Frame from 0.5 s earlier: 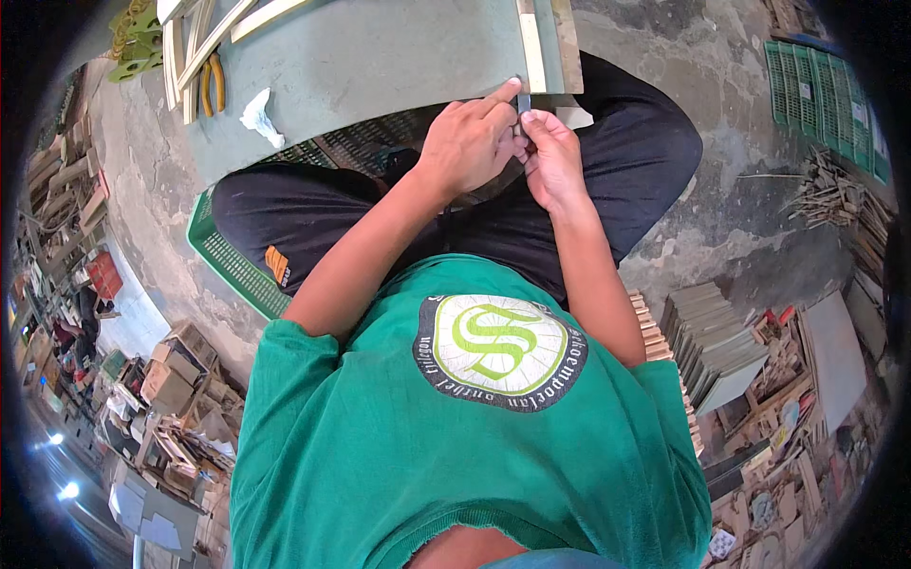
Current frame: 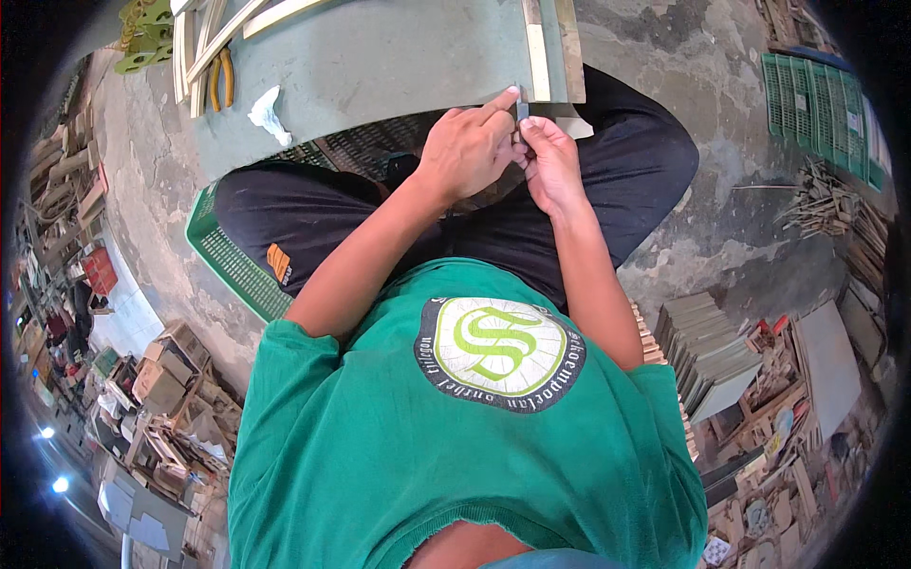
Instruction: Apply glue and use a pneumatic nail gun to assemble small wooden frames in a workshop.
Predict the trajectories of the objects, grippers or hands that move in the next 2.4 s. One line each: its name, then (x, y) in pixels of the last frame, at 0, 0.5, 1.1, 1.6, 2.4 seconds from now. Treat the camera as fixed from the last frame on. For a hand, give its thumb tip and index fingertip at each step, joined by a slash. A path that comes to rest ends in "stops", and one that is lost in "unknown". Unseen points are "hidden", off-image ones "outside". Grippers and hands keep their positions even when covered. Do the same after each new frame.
small grey metal strip: (522, 111) (585, 139) (291, 21) (256, 1) (256, 1)
left hand: (504, 140)/(501, 135) (544, 129)/(548, 114) (258, 163)/(265, 171) (245, 106)/(231, 109) (247, 109)/(230, 111)
right hand: (525, 121)/(519, 125) (585, 159)/(581, 150) (334, 17)/(332, 13) outside outside

